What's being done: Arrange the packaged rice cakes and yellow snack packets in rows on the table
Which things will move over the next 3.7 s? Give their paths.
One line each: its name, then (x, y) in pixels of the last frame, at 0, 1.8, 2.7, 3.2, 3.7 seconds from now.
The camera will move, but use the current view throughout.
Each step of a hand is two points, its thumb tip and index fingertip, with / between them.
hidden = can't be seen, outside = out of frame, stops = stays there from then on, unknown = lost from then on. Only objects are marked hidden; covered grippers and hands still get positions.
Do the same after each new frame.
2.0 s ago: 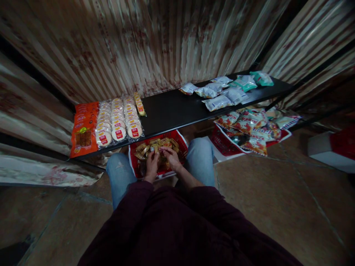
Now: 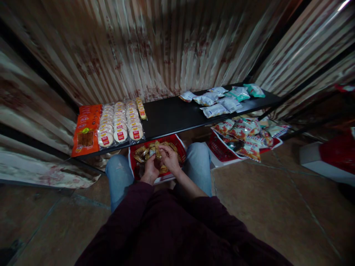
yellow snack packet: (158, 150) (154, 123) (146, 116) stops
right hand: (161, 150)/(157, 148) (156, 128)/(155, 127) (149, 121)/(147, 118) (150, 122)/(146, 118) (150, 112)/(148, 111)

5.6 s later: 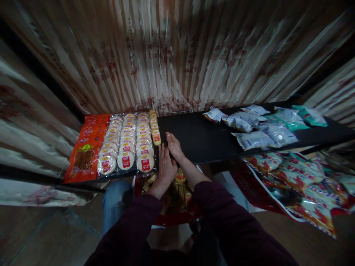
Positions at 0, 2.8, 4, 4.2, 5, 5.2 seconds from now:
left hand: (170, 160)/(168, 146) (155, 194)/(150, 187) (161, 199)/(160, 193) (155, 197)/(155, 194) (162, 200)/(156, 190) (159, 199)/(155, 188)
right hand: (167, 134)/(164, 132) (160, 198)/(161, 191) (165, 197)/(161, 194) (161, 208)/(158, 202) unknown

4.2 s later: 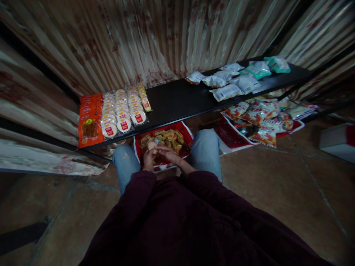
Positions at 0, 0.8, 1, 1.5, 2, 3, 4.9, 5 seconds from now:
round packaged rice cake: (152, 146) (159, 145) (158, 144) (148, 129) (141, 120) stops
left hand: (154, 149)/(154, 148) (159, 149)/(154, 145) (156, 148)/(153, 143) (145, 135)/(142, 130) (138, 125)/(133, 119) (138, 125)/(135, 118) (154, 145)/(156, 136) (157, 142)/(158, 135)

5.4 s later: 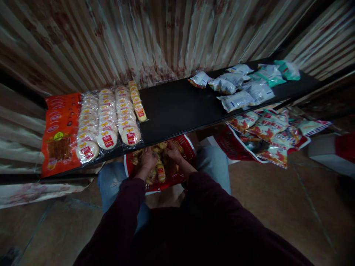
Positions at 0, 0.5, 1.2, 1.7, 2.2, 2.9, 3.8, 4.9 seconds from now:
yellow snack packet: hidden (160, 155) (154, 161) (153, 160) (157, 165) (155, 167) (158, 162) (154, 166)
left hand: (155, 154)/(153, 146) (159, 161)/(157, 151) (155, 168)/(154, 166) unknown
right hand: (165, 148)/(165, 141) (163, 149)/(162, 150) (163, 162)/(160, 156) (156, 162)/(154, 155) (159, 168)/(157, 160) (159, 168)/(156, 162) unknown

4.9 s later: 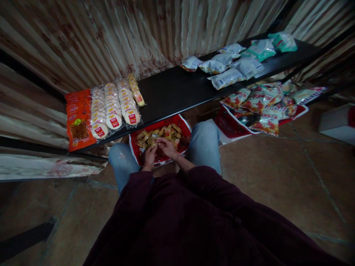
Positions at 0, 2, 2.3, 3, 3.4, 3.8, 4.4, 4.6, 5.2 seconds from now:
yellow snack packet: (155, 143) (161, 138) (158, 131) (151, 109) (146, 104) (143, 102) (143, 107) stops
left hand: (157, 146)/(157, 147) (160, 147)/(159, 138) (157, 141)/(156, 132) (152, 120)/(151, 110) (149, 111)/(147, 105) (150, 109)/(147, 104) (149, 119)/(149, 107) (150, 117)/(148, 106) (148, 115)/(147, 104)

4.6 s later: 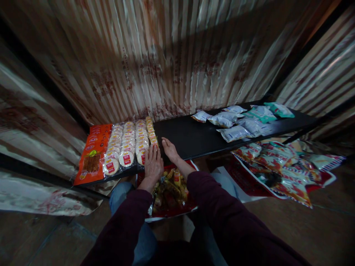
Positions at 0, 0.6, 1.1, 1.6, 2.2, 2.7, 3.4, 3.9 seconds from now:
left hand: (161, 160)/(161, 149) (160, 158)/(160, 147) (159, 158)/(159, 146) (158, 156)/(157, 146) (157, 157)/(157, 146) (160, 202)/(161, 196) (160, 203)/(158, 201) (159, 195)/(158, 191)
right hand: (163, 141)/(160, 138) (159, 131)/(157, 130) (155, 126)/(153, 126) (154, 118)/(151, 120) (177, 130)/(169, 128) (175, 183)/(172, 181) (166, 200)/(162, 196) (167, 193)/(165, 187)

